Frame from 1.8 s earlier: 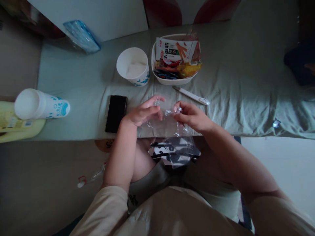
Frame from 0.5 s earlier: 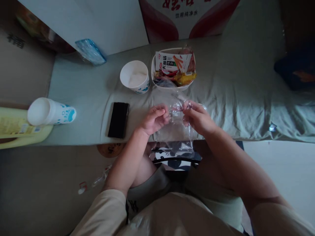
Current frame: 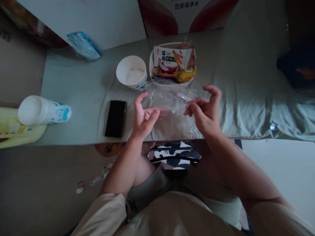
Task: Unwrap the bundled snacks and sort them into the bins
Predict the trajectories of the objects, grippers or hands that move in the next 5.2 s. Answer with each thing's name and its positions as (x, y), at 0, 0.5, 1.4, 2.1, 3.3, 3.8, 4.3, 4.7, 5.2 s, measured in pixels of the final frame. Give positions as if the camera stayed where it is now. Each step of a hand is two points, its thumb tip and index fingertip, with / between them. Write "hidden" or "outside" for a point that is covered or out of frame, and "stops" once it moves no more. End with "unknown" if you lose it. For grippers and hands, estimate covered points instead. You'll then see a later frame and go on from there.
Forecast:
clear plastic wrap: (171, 108) (174, 111) (171, 112) (172, 126) (172, 114) (174, 120) (173, 115) (171, 127) (173, 118)
left hand: (161, 110)/(149, 94) (165, 117)/(162, 107) (157, 108)/(160, 108) (162, 108)/(160, 110) (165, 109)/(163, 108) (157, 105)/(156, 110) (160, 117)/(158, 108) (163, 120)/(164, 109) (169, 118)/(171, 108)
right hand: (188, 102)/(199, 91) (184, 113)/(183, 108) (185, 111)/(180, 110) (182, 110)/(183, 103) (179, 109)/(176, 114) (200, 99)/(188, 113) (187, 105)/(185, 105) (174, 127)/(174, 126) (172, 122)/(173, 126)

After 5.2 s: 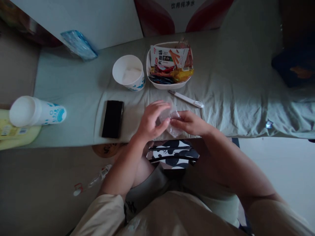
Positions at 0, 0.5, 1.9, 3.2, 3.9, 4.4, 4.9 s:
translucent red plastic bowl: (29, 28) (29, 28) (29, 28) (27, 38) (53, 70) outside hidden
pile of wrapped snack bundles: hidden hidden hidden (15, 31) (63, 61) (73, 66) (85, 72)
left hand: (166, 118)/(169, 108) (162, 107)/(165, 105) (138, 82)/(140, 81) (53, 58)/(47, 60) outside unknown
right hand: (169, 122)/(170, 126) (171, 112)/(174, 103) (180, 100)/(179, 107) (157, 120)/(158, 124) (159, 121)/(161, 125) stops

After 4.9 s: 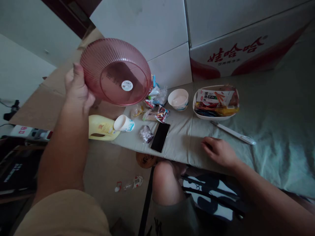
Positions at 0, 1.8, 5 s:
translucent red plastic bowl: (116, 72) hidden (139, 94)
right hand: (202, 145)/(203, 148) (198, 142)/(200, 147) (215, 141)/(217, 125)

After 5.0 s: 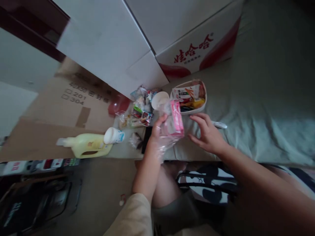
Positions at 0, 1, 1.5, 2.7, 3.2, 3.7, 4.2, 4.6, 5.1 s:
clear plastic wrap: (167, 128) (185, 130) (187, 122) (191, 128) (194, 126) (178, 117) (173, 115) (177, 113) (161, 115)
pink snack packet: (174, 119) (183, 127) (186, 126) (191, 129) (194, 128) (177, 118) (173, 116) (176, 114) (161, 115)
white utility knife: (219, 125) (219, 125) (219, 125) (219, 125) (219, 125) (204, 119) (185, 120) (178, 120) (186, 123)
left hand: (174, 117)/(177, 119) (171, 112)/(178, 117) (189, 123)/(184, 116) (187, 126)/(188, 118) (195, 128)/(191, 117) (174, 116)/(169, 112) (167, 113)/(163, 112) (176, 118)/(170, 112) (154, 115)/(151, 113)
right hand: (190, 134)/(188, 119) (185, 139)/(185, 136) (191, 134)/(191, 132) (188, 137)/(192, 115) (198, 122)/(196, 116) (210, 122)/(210, 115) (192, 126)/(194, 129) (185, 126)/(188, 129) (198, 128)/(198, 127)

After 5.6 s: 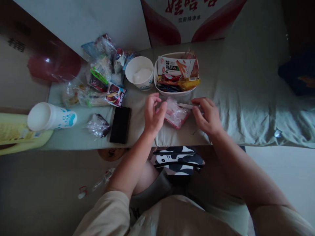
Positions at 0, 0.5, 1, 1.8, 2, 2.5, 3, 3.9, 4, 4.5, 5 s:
clear plastic wrap: (173, 110) (177, 109) (175, 107) (171, 126) (169, 124) (167, 122) (164, 131) (160, 135) (158, 134) (163, 128) (183, 122)
pink snack packet: (176, 114) (174, 117) (174, 117) (171, 122) (174, 121) (176, 123) (175, 103) (173, 67) stops
left hand: (167, 103)/(161, 102) (147, 102)/(146, 95) (152, 106)/(152, 94) (154, 106)/(153, 107) (160, 105)/(157, 107) (142, 94)/(143, 104) (154, 107)/(152, 113) (155, 107)/(151, 114) (154, 106)/(150, 113) (146, 108)/(145, 106) (159, 129)/(161, 132)
right hand: (192, 107)/(188, 104) (208, 103)/(203, 101) (183, 120)/(185, 111) (180, 128)/(176, 123) (175, 129)/(177, 109) (177, 128)/(176, 119) unknown

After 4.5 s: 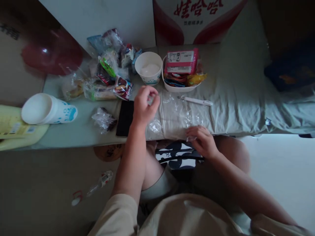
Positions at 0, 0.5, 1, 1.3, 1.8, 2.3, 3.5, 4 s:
clear plastic wrap: (173, 117) (190, 111) (186, 113) (186, 112) (183, 115) (184, 116) (177, 135) (184, 103)
left hand: (157, 98)/(157, 96) (168, 118)/(170, 122) (164, 101)/(162, 102) (163, 96)/(160, 101) (152, 106)/(152, 104) (158, 104)/(157, 101) (170, 115)/(162, 115) (172, 90)/(174, 94)
right hand: (190, 136)/(187, 137) (214, 116)/(218, 116) (212, 118)/(218, 111) (212, 117)/(218, 111) (209, 120)/(214, 113) (204, 128)/(207, 120) (178, 131)/(179, 131) (189, 103)/(191, 105)

